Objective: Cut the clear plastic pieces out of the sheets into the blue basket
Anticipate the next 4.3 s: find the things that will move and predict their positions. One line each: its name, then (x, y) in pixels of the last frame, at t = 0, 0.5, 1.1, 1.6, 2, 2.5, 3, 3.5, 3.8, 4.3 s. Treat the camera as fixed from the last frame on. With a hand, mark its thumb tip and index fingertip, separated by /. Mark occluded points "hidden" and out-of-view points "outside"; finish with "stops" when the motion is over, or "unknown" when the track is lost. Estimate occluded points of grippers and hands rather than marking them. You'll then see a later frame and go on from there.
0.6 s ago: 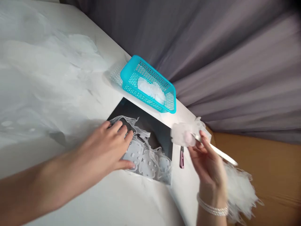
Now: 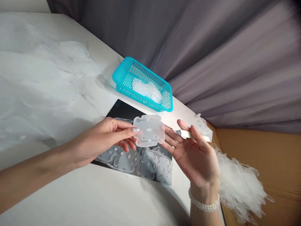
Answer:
white craft knife: (192, 135) (192, 136) (198, 140) (200, 139) (197, 142) (204, 98) (196, 145) (194, 139) (191, 141) (203, 141)
clear plastic sheet: (136, 158) (136, 158) (136, 158) (136, 158) (136, 158) (136, 158) (134, 156) (134, 145) (139, 134) (147, 137)
clear plastic piece: (149, 131) (151, 132) (147, 133) (146, 130) (146, 135) (159, 93) hidden hidden hidden hidden
clear plastic piece: (164, 168) (164, 168) (164, 168) (164, 168) (164, 168) (164, 168) (164, 168) (164, 168) (165, 150) (164, 139)
clear plastic piece: (147, 164) (147, 164) (147, 164) (147, 164) (147, 164) (147, 164) (147, 164) (147, 164) (152, 144) (150, 141)
clear plastic piece: (127, 160) (127, 160) (127, 160) (127, 160) (127, 160) (127, 160) (127, 160) (127, 160) (136, 138) hidden
left hand: (140, 129)/(141, 142) (141, 132)/(135, 147) (135, 126)/(142, 117) (131, 128)/(142, 115) (130, 132)/(141, 112) (129, 126)/(136, 114) (125, 131)/(134, 130) (125, 98)/(126, 98) (127, 93)/(132, 80) (144, 132)/(143, 131)
right hand: (190, 125)/(177, 123) (191, 125)/(179, 127) (196, 130)/(178, 141) (200, 128)/(182, 137) (188, 135)/(168, 149) (192, 89)/(179, 95) (185, 139)/(171, 144) (184, 133)/(176, 140) (184, 137)/(171, 143) (199, 131)/(192, 133)

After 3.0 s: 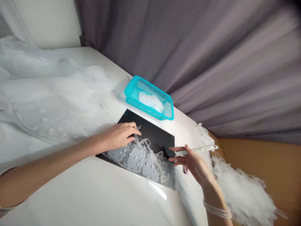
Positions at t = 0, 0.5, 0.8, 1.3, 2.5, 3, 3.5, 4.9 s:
white craft knife: (195, 150) (194, 145) (191, 147) (203, 148) (190, 161) (180, 155) (172, 166) (206, 155)
clear plastic sheet: (141, 158) (142, 147) (145, 139) (152, 142) (139, 139) (136, 139) (136, 138) (144, 145)
clear plastic piece: (167, 173) (167, 173) (168, 155) (167, 145) (167, 145) (167, 145) (167, 145) (175, 147)
clear plastic piece: (152, 168) (152, 168) (158, 148) stops
clear plastic piece: (135, 159) (135, 159) (143, 141) hidden hidden hidden hidden hidden
left hand: (134, 136)/(141, 135) (135, 108)/(135, 108) (136, 104)/(139, 94) (150, 137)/(148, 137) (156, 161)/(163, 152) (156, 160)/(162, 152) (155, 159)/(159, 152) (170, 145)/(170, 149)
right hand: (185, 144)/(173, 149) (185, 140)/(178, 146) (184, 142)/(173, 149) (199, 139)/(193, 141) (174, 150)/(168, 147) (166, 147)/(164, 150) (165, 154)/(160, 152) (199, 146)/(190, 141)

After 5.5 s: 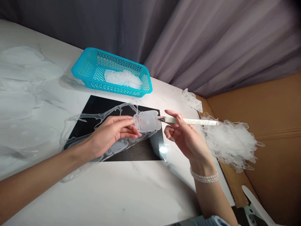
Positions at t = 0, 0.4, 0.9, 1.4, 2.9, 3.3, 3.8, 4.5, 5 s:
white craft knife: (188, 121) (197, 138) (192, 133) (192, 133) (167, 130) (155, 137) (149, 136) (137, 159) (211, 136)
clear plastic sheet: (108, 129) (108, 129) (108, 129) (108, 129) (108, 127) (109, 125) (112, 127) (114, 125) (110, 127)
clear plastic piece: (148, 121) (144, 127) (143, 127) (143, 128) hidden hidden hidden hidden hidden
clear plastic piece: hidden hidden hidden hidden (129, 128) (129, 128) (129, 128) (129, 128) (183, 127)
left hand: (136, 118)/(138, 126) (135, 122)/(139, 108) (129, 119)/(138, 108) (131, 121)/(137, 108) (118, 149)/(131, 141) (126, 148)/(138, 137) (126, 149)/(131, 136) (125, 148)/(130, 136) (122, 145)/(132, 137)
right hand: (177, 115)/(166, 111) (175, 142)/(159, 146) (175, 136)/(160, 141) (175, 137)/(159, 141) (148, 124)/(143, 119) (136, 133)/(133, 131) (133, 130)/(129, 130) (133, 140)/(126, 131) (201, 122)/(201, 123)

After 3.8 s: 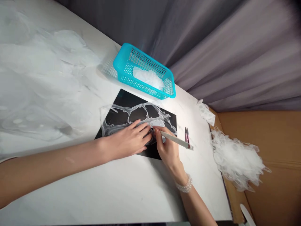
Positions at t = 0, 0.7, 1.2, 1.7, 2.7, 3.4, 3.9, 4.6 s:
white craft knife: (173, 138) (156, 157) (226, 151) (201, 137) (190, 136) (200, 143) (200, 142) (199, 131)
clear plastic piece: (157, 125) (157, 125) (201, 137) (179, 135) (164, 134) (165, 135) (163, 134) (158, 128)
left hand: (145, 145)/(150, 134) (143, 144)/(148, 134) (141, 141)/(150, 135) (163, 135)/(163, 135) (150, 129)/(147, 136) (148, 129)/(144, 126) (147, 129)/(143, 125) (144, 124)/(143, 120)
right hand: (157, 129)/(152, 129) (154, 139)/(148, 129) (218, 136)/(217, 137) (193, 128)/(188, 123) (184, 128)/(177, 125) (185, 143)/(177, 143) (185, 141)/(179, 143) (187, 128)/(180, 128)

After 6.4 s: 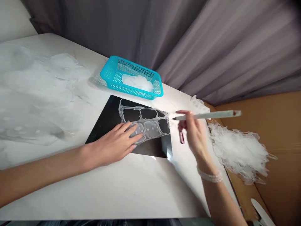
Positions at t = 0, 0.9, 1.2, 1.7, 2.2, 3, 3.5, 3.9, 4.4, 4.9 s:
white craft knife: (206, 116) (162, 137) (159, 159) (142, 150) (228, 144) (173, 125) (171, 125) (179, 128) (182, 130) (172, 72)
clear plastic sheet: (143, 123) (139, 122) (140, 122) (140, 120) (137, 124) (133, 124) stops
clear plastic piece: (152, 129) (152, 129) (152, 129) (152, 129) (206, 135) (145, 125) (143, 123) (144, 126) (145, 124) (140, 73)
left hand: (134, 143)/(142, 135) (137, 144)/(145, 137) (138, 145)/(145, 136) (135, 144)/(141, 135) (134, 144)/(144, 135) (136, 124)/(135, 130) (133, 119)/(135, 124) (134, 125)/(135, 113) (135, 126)/(138, 117) (133, 126)/(139, 120)
right hand: (189, 112)/(176, 113) (148, 131)/(144, 130) (149, 142)/(143, 140) (141, 136)/(136, 129) (215, 129)/(217, 131) (165, 120)/(161, 118) (165, 120)/(160, 120) (165, 129)/(157, 134) (164, 132)/(156, 135) (160, 71)/(157, 74)

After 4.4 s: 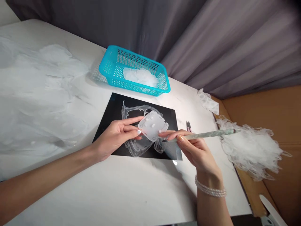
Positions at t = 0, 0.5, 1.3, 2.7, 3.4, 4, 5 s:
white craft knife: (200, 135) (186, 64) (210, 100) (173, 152) (173, 156) (161, 160) (146, 166)
clear plastic sheet: (140, 129) (140, 129) (142, 127) (150, 124) (150, 124) (149, 124) (151, 121)
clear plastic piece: (153, 126) (144, 65) hidden hidden hidden hidden hidden
left hand: (143, 130)/(143, 117) (140, 129)/(146, 121) (137, 164)/(145, 152) (133, 159)/(140, 139) (137, 163)/(142, 143) (136, 165)/(141, 142) (134, 163)/(141, 148)
right hand: (177, 136)/(168, 140) (171, 63)/(166, 67) (192, 99)/(185, 100) (152, 138)/(147, 132) (150, 144)/(145, 138) (147, 145)/(139, 142) (140, 146)/(133, 138)

